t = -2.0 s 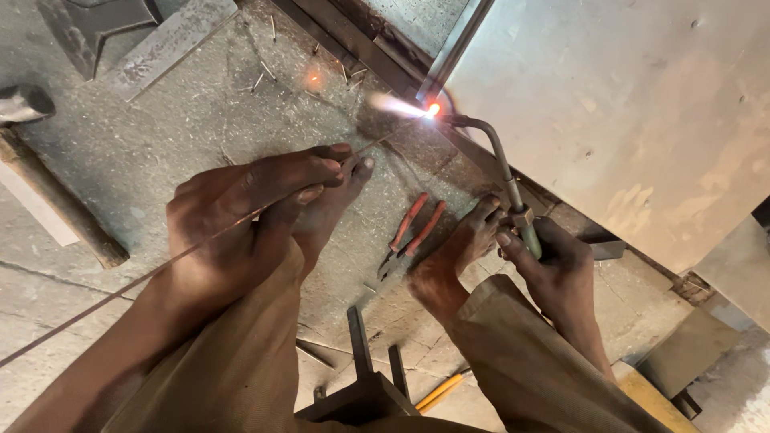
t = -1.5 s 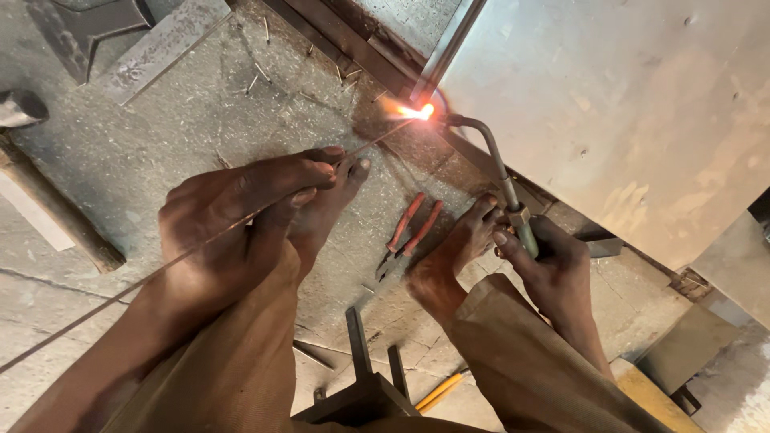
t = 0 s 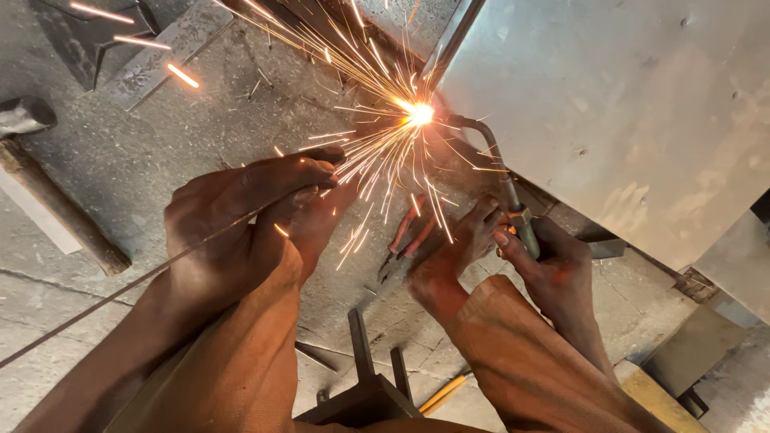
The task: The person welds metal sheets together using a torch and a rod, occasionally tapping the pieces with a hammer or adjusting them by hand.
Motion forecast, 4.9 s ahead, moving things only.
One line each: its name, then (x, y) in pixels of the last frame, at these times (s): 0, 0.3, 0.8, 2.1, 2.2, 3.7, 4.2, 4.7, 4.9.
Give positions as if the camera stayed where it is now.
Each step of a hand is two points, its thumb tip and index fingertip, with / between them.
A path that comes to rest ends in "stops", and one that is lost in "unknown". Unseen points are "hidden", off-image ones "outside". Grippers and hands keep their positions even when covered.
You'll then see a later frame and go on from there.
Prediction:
thin filler rod: (199, 245) (199, 243) (198, 244) (192, 236) (192, 235) (186, 230) (197, 225) (205, 220) (205, 221)
left hand: (309, 181)/(318, 168) (309, 181)/(317, 165) (313, 178)/(319, 166) (289, 176)/(294, 162) (288, 180)/(293, 166) (287, 177)/(284, 157) (283, 174)/(285, 158) stops

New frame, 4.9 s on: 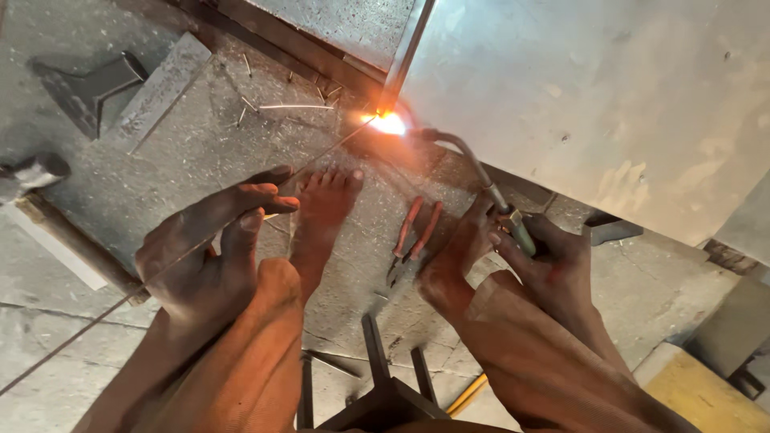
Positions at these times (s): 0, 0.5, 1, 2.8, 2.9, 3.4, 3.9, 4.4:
gas welding torch: (505, 212) (493, 208) (493, 205) (662, 286) (624, 265) (539, 186) (510, 177) (513, 176)
thin filler rod: (186, 254) (184, 255) (176, 260) hidden hidden hidden (248, 274) (261, 276)
large steel sheet panel with folded edges: (596, 96) (596, 96) (596, 96) hidden outside outside stops
right hand: (494, 240)/(504, 229) (486, 235)/(508, 242) (485, 233)/(503, 234) (646, 313)/(653, 309) (611, 294)/(620, 286) (529, 223)/(548, 218) (498, 210)/(519, 201) (499, 206)/(528, 211)

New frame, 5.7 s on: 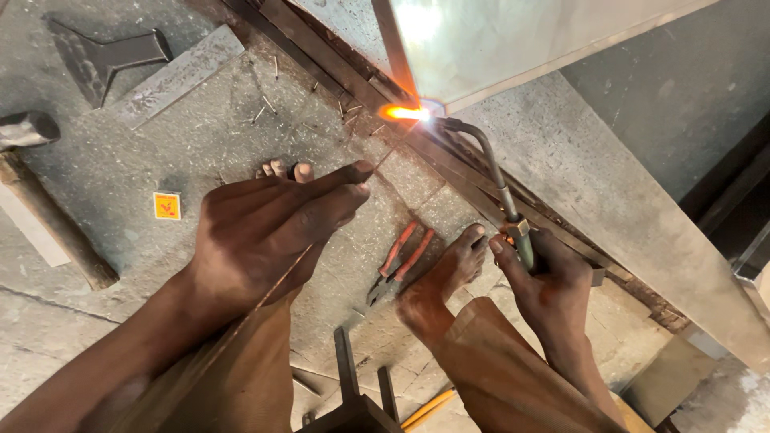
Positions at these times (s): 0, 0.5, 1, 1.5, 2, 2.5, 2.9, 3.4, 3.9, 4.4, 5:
gas welding torch: (514, 221) (513, 219) (512, 219) (516, 220) (509, 220) (515, 220) (507, 219) (502, 221) (507, 218) (508, 218) (550, 220)
thin filler rod: (283, 279) (285, 274) (284, 269) (284, 265) (284, 262) (282, 262) (268, 241) (269, 239) (258, 246) (255, 244) (227, 254)
left hand: (342, 206)/(355, 192) (339, 204)/(356, 190) (342, 203)/(358, 188) (338, 202)/(351, 186) (341, 200)/(354, 183) (334, 199)/(349, 185) (295, 187)/(325, 180) (303, 189)/(324, 179) (301, 194)/(321, 175) (306, 195)/(315, 177) (292, 197)/(293, 180)
right hand: (496, 244)/(509, 231) (496, 244)/(509, 236) (495, 242)/(508, 234) (499, 244)/(512, 237) (492, 246)/(507, 237) (498, 243)/(510, 232) (492, 246)/(505, 231) (488, 247)/(503, 236) (490, 244)/(500, 231) (491, 245)/(501, 234) (524, 244)/(531, 231)

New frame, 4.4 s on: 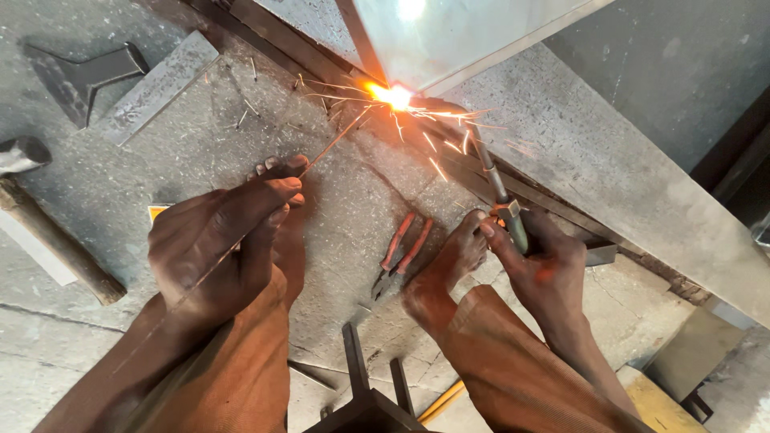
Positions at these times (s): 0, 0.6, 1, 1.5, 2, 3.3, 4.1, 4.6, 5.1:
gas welding torch: (504, 202) (547, 201) (583, 189) (571, 178) (551, 193) (513, 199) (514, 200) outside outside
thin filler rod: (229, 255) (203, 267) (133, 289) (151, 276) (125, 277) (144, 282) (154, 269) hidden hidden
left hand: (279, 200)/(283, 182) (265, 203)/(260, 187) (198, 201)/(165, 190) (205, 207)/(180, 193) (183, 205)/(181, 189) (229, 193)/(223, 172) (228, 193)/(233, 177) unknown
right hand: (488, 231)/(499, 219) (522, 228)/(529, 214) (549, 218)/(557, 211) (543, 209)/(549, 199) (527, 223)/(536, 213) (496, 228)/(506, 215) (495, 228)/(504, 212) (735, 326)/(723, 325) outside

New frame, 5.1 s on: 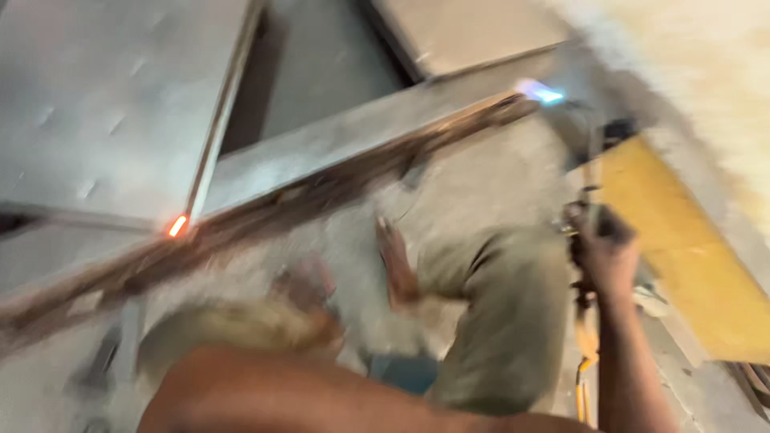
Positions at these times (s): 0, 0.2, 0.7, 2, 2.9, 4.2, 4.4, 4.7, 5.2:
gas welding torch: (590, 198) (595, 161) (409, 123) (333, 113) (404, 85) (424, 121) stops
bunch of small metal strips: hidden hidden hidden (442, 122) (341, 138) (312, 172) stops
left hand: outside (567, 233)/(549, 215) (457, 187)/(453, 191) (415, 169)/(412, 179) (365, 154)/(352, 139) (282, 186)/(278, 156) (299, 185)/(283, 173) (294, 194)/(287, 191) (308, 187)/(293, 182)
right hand: (573, 213)/(578, 227) (577, 176)/(577, 191) (533, 82)/(530, 89) (445, 119)/(440, 110) (405, 107)/(403, 111) (425, 142)/(426, 143) stops

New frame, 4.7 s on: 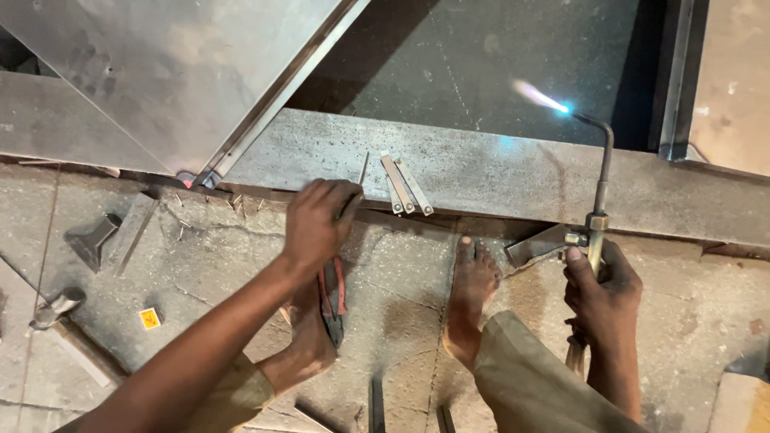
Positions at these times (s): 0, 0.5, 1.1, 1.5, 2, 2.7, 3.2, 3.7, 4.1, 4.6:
gas welding torch: (598, 219) (597, 221) (594, 226) (596, 230) (576, 232) (521, 245) (509, 272) (508, 275) (508, 279) (505, 281)
thin filler rod: hidden hidden hidden hidden hidden hidden (238, 288) (266, 296) (257, 257) (237, 223)
left hand: (360, 199)/(356, 186) (381, 204)/(370, 180) (429, 224)/(430, 182) (402, 212)/(407, 165) outside (246, 202)/(253, 192) (319, 254)/(336, 235) (344, 261)/(355, 245) (328, 232)/(338, 223) (295, 212)/(283, 199)
right hand: (572, 251)/(575, 249) (571, 250)/(573, 244) (569, 256)/(570, 251) (572, 257)/(572, 257) (555, 257)/(556, 255) (527, 283)/(538, 252) (513, 303)/(519, 289) (508, 303)/(515, 295) stops

